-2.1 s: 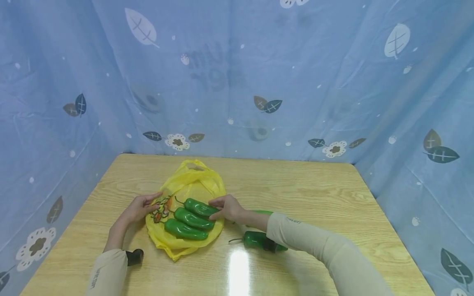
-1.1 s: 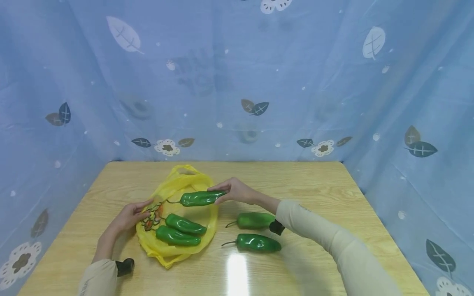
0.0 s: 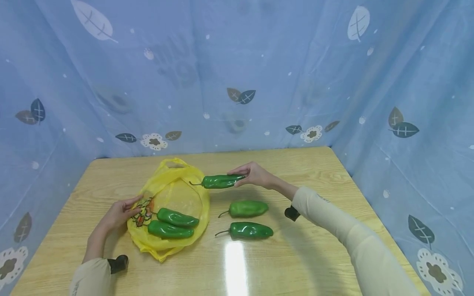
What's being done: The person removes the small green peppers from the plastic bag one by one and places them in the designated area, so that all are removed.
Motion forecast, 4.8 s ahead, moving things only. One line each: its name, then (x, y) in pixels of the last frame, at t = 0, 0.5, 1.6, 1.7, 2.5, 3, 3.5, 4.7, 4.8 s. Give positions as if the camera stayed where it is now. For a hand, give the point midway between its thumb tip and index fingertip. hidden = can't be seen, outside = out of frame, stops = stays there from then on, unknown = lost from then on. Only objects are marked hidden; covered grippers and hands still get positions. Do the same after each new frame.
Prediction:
green pepper: (221, 182) (235, 178) (249, 180) (249, 180) (246, 184) (246, 189) stops
right hand: (232, 181) (244, 178) (259, 181) (259, 181) (255, 184) (256, 188) (256, 192) (259, 182) (261, 176)

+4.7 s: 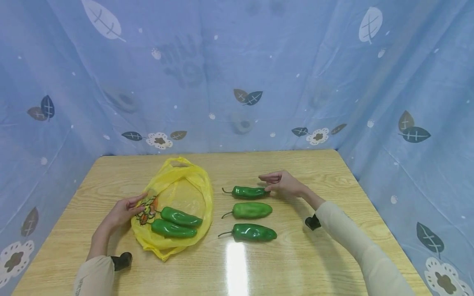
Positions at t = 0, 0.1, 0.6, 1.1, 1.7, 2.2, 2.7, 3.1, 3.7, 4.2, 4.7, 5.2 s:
right hand: (264, 183) (266, 178) (254, 175) (230, 186) (211, 187) (194, 198) (183, 218) (188, 214) (194, 204) (197, 209) (193, 216) (192, 212)

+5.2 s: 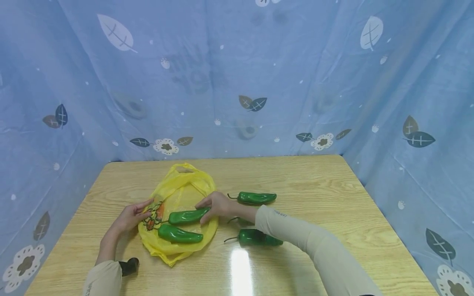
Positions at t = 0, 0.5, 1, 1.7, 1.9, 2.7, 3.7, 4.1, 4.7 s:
green pepper: (187, 217) (187, 217) (187, 219) (187, 214) (190, 208) (218, 192) (248, 174) (255, 173) (258, 168)
right hand: (198, 216) (199, 217) (197, 220) (196, 212) (199, 207) (227, 190) (257, 173) (264, 172) (268, 168)

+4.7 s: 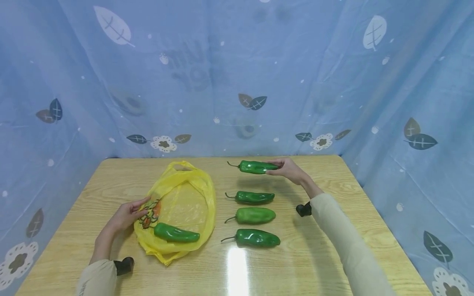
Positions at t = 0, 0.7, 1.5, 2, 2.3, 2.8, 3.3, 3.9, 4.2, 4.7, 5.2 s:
green pepper: (257, 168) (256, 171) (252, 179) stops
right hand: (267, 168) (265, 172) (261, 179) (260, 182) (260, 181) (266, 166) (259, 174) (251, 184) (245, 191) (238, 201) (230, 214)

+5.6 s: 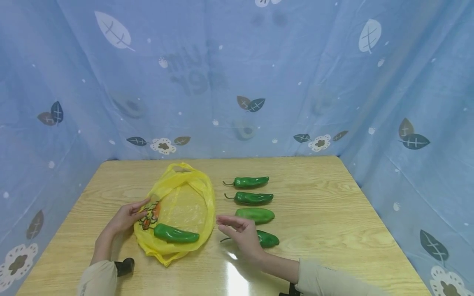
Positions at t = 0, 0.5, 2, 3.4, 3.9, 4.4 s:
right hand: (219, 224) (203, 230) (186, 236) (183, 238) (182, 237) (183, 234)

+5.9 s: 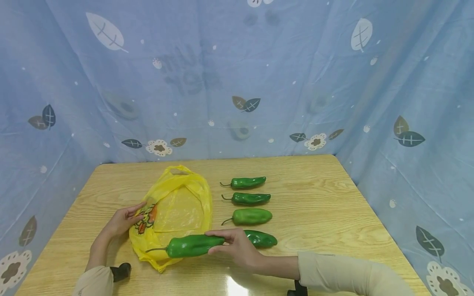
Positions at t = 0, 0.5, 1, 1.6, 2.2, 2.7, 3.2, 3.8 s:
green pepper: (193, 246) (210, 244) (225, 240) (240, 242) (248, 231) (250, 223) (252, 216) (255, 206)
right hand: (207, 245) (223, 243) (237, 239) (251, 239) (260, 228) (262, 221) (264, 213) (267, 205)

